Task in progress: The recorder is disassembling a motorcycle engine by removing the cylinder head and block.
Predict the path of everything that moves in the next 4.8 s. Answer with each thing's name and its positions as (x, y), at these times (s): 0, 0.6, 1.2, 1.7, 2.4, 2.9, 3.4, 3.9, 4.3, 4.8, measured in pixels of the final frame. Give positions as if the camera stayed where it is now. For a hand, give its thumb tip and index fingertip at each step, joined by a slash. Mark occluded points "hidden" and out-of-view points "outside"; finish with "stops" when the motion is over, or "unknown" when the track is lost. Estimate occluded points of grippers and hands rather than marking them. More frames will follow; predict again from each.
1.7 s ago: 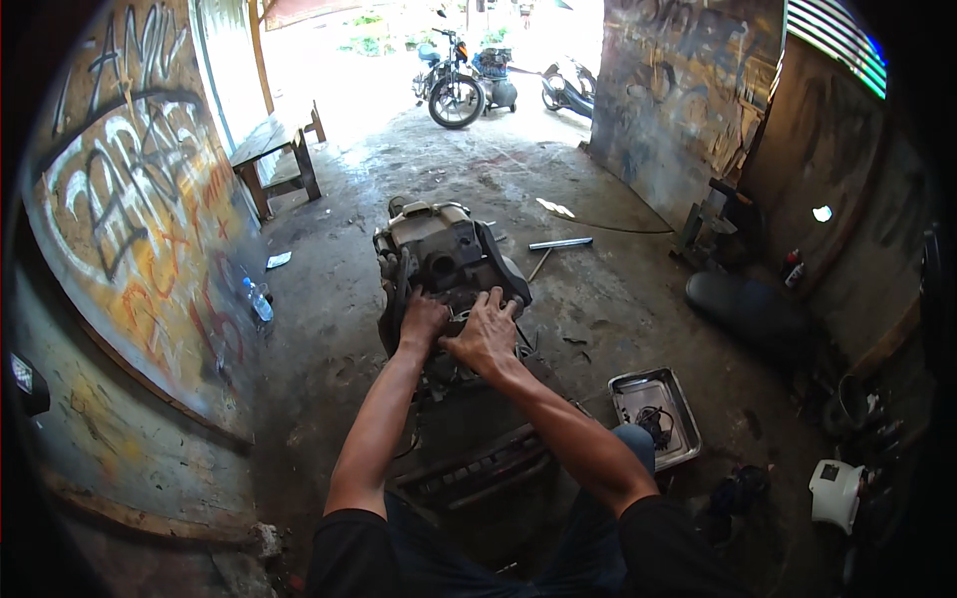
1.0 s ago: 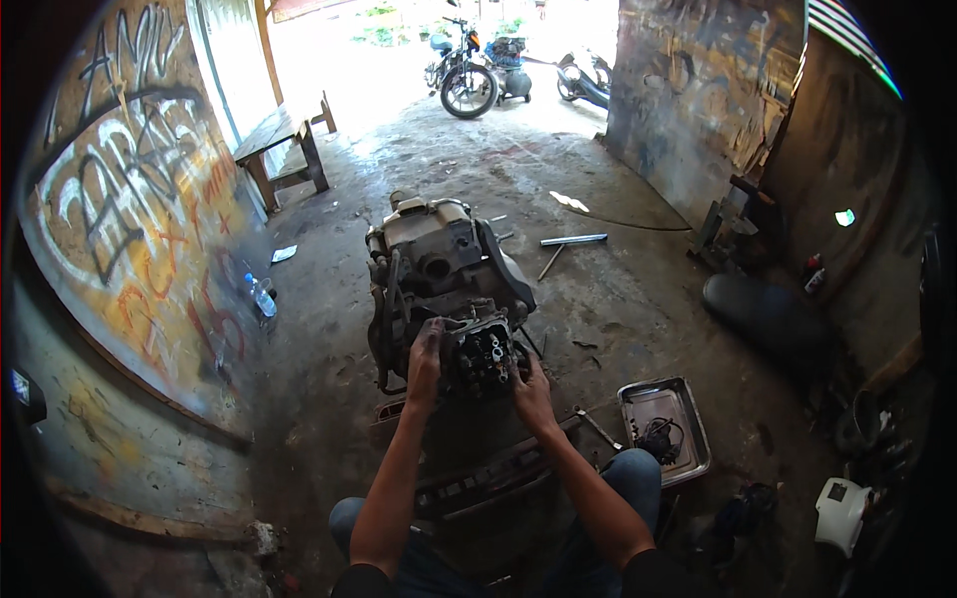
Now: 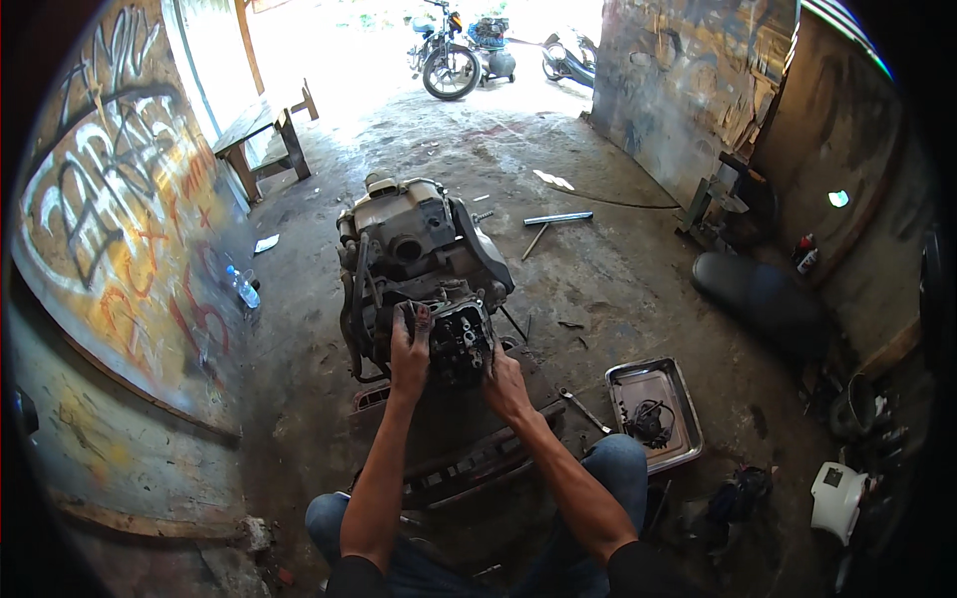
left hand: (423, 309)/(420, 302) (436, 310)/(429, 299) (452, 349)/(425, 305) (451, 346)/(422, 305) (422, 326)/(422, 308) (431, 332)/(419, 309) (431, 330)/(418, 310) (427, 332)/(416, 312) (418, 327)/(410, 316) (413, 332)/(401, 318)
right hand: (488, 351)/(490, 337) (502, 338)/(482, 332) (481, 361)/(488, 333) (480, 361)/(493, 333) (471, 348)/(496, 313) (469, 346)/(490, 313) (473, 344)/(493, 309) (516, 322)/(495, 314) (497, 331)/(480, 325) (492, 331)/(474, 326)

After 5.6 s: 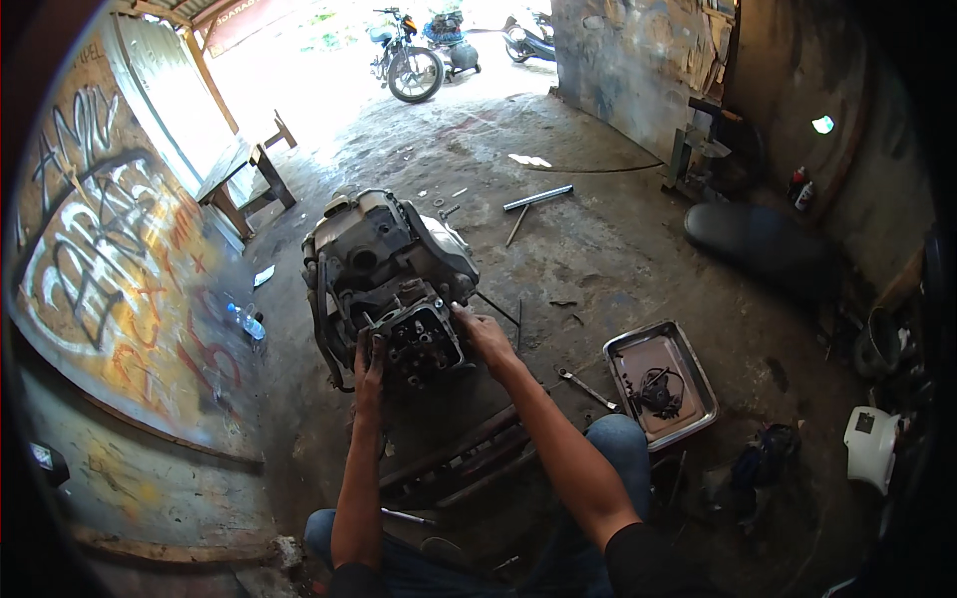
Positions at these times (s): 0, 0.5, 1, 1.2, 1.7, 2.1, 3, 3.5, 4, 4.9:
metal cylinder head: (417, 344) (421, 347) (422, 350) (427, 355) (430, 362) (456, 378) (623, 325) (548, 403) (436, 435) (453, 449)
left hand: (374, 338)/(368, 325) (377, 346)/(368, 332) (385, 345)/(373, 331) (390, 351)/(379, 333) (388, 356)/(392, 337) (365, 345)/(398, 331) (375, 345)/(397, 329) (419, 412)/(435, 399) (377, 426)/(404, 409) (407, 469)/(394, 441)
right hand: (454, 309)/(451, 326) (457, 303)/(440, 317) (451, 321)/(452, 314) (451, 322)/(446, 318) (459, 326)/(453, 327) (480, 344)/(479, 339) (618, 342)/(631, 298) (573, 440)/(555, 431) (472, 451)/(489, 390) (499, 460)/(510, 413)

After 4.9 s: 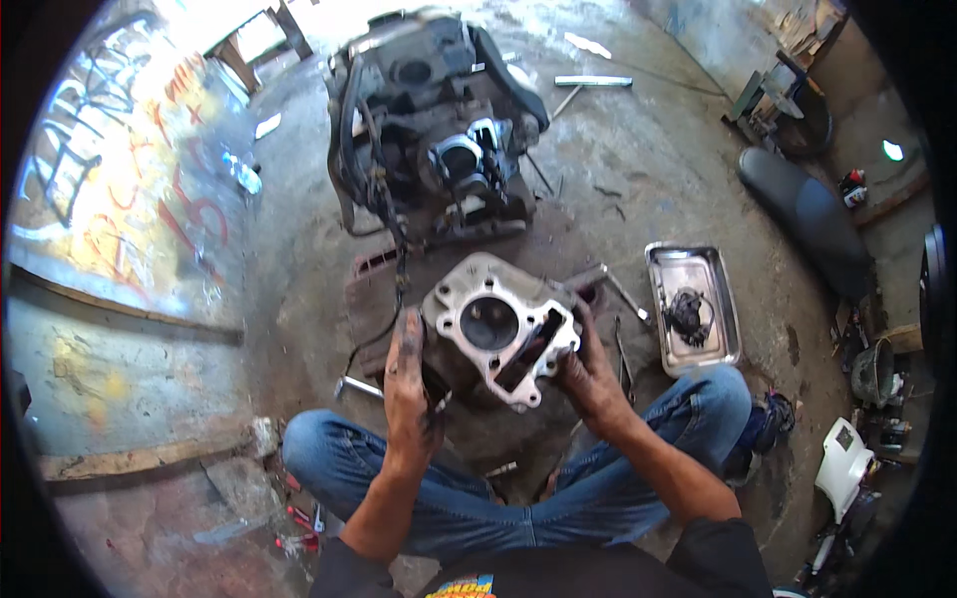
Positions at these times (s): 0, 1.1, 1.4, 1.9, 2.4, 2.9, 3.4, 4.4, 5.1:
metal cylinder head: (498, 330) (479, 353) (477, 343) (505, 357) (504, 360) (500, 359) (499, 364) (517, 373) (526, 368)
left hand: (435, 351)/(420, 311) (390, 332)/(432, 304) (390, 333)/(427, 304) (414, 344)/(445, 328) (414, 345)/(443, 326) (412, 341)/(450, 320) (422, 332)/(467, 315) (431, 337)/(461, 322) (446, 332)/(474, 317)
right hand: (558, 354)/(567, 296) (532, 414)/(564, 306) (542, 392)/(561, 292) (516, 395)/(513, 349) (523, 397)/(521, 363) (550, 373)/(565, 297) (541, 421)/(559, 314) (597, 338)/(546, 300) (579, 346)/(562, 310)

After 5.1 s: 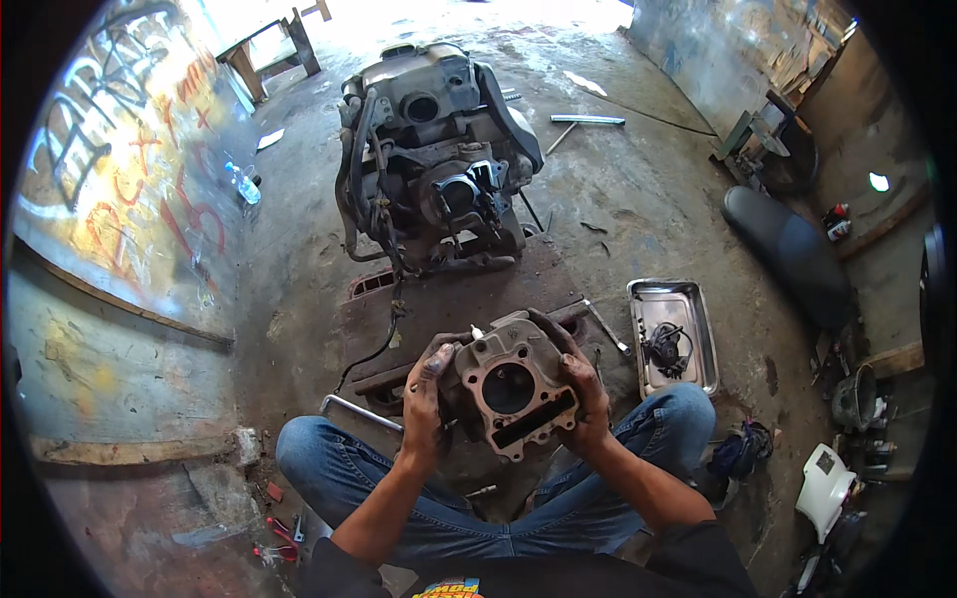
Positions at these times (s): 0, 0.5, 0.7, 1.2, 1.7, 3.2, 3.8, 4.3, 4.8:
metal cylinder head: (511, 389) (506, 372) (500, 370) (493, 383) (494, 380) (698, 299) (664, 315) (647, 315) (652, 312)
left hand: (440, 352)/(466, 340) (438, 337)/(469, 327) (439, 335)/(469, 326) (451, 329)/(475, 333) (448, 332)/(476, 342) (357, 351)/(380, 331) (404, 333)/(417, 324) (428, 329)/(440, 321) (440, 300)/(453, 294)
right hand: (562, 370)/(547, 337) (563, 345)/(532, 315) (561, 348)/(534, 315) (558, 400)/(547, 364) (567, 384)/(532, 373) (718, 297)/(704, 289) (677, 307)/(666, 314) (662, 317)/(659, 323) (529, 227)/(531, 209)

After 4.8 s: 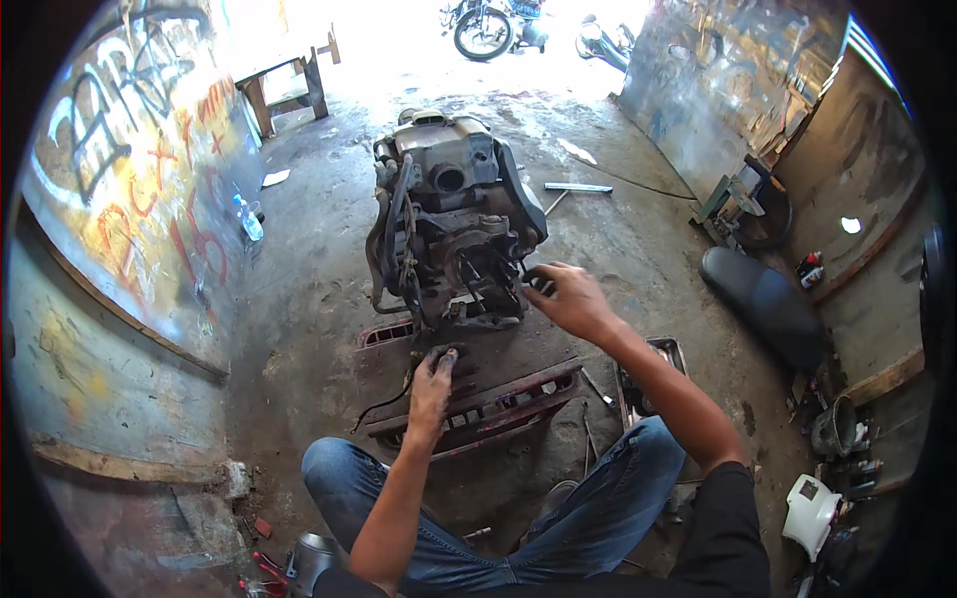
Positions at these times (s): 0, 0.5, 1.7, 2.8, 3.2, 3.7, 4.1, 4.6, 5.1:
thin black head gasket: (486, 269) (487, 261) (486, 260) (487, 262) (484, 261) (485, 263) (501, 282) (578, 296) hidden
left hand: (449, 355)/(460, 351) (449, 377)/(454, 370) (470, 372)/(467, 364) (474, 293)/(468, 280) (454, 289)/(444, 277) (457, 293)/(448, 276) (465, 310)/(463, 294) (456, 324)/(466, 309) (488, 242)/(485, 232)
right hand: (530, 293)/(532, 277) (504, 273)/(509, 267) (508, 293)/(510, 300) (507, 296)/(511, 301) (502, 273)/(496, 269) (501, 279)/(495, 274) (517, 301)/(508, 292) (586, 319)/(579, 308) (653, 417)/(661, 418)

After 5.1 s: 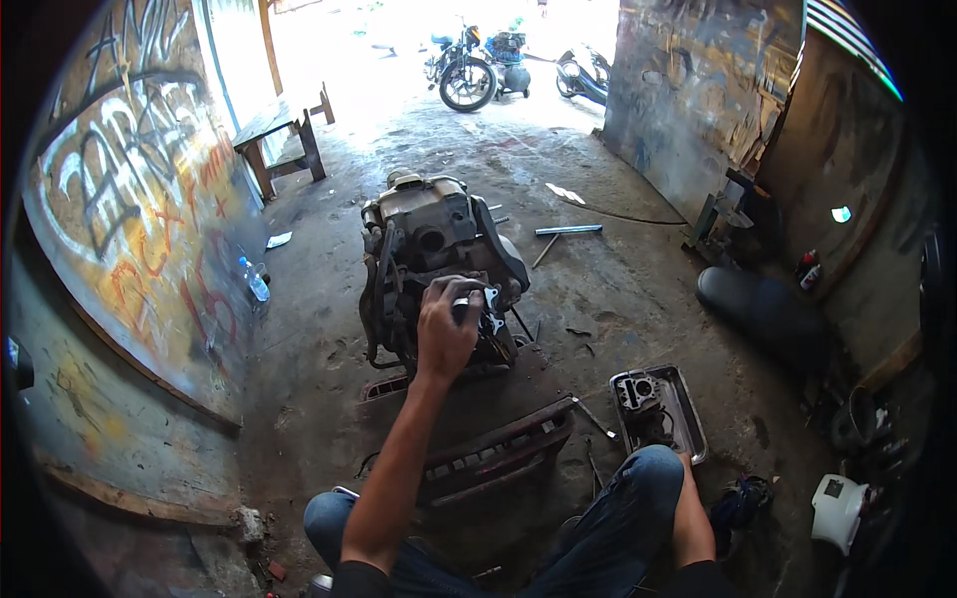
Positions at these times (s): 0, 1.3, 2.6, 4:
left hand: (476, 295)/(474, 286) (485, 294)/(498, 301) (442, 287)/(473, 285) (448, 299)/(479, 295)
right hand: (666, 447)/(675, 448) (561, 398)/(559, 412) (491, 305)/(506, 283) (500, 282)/(514, 282)

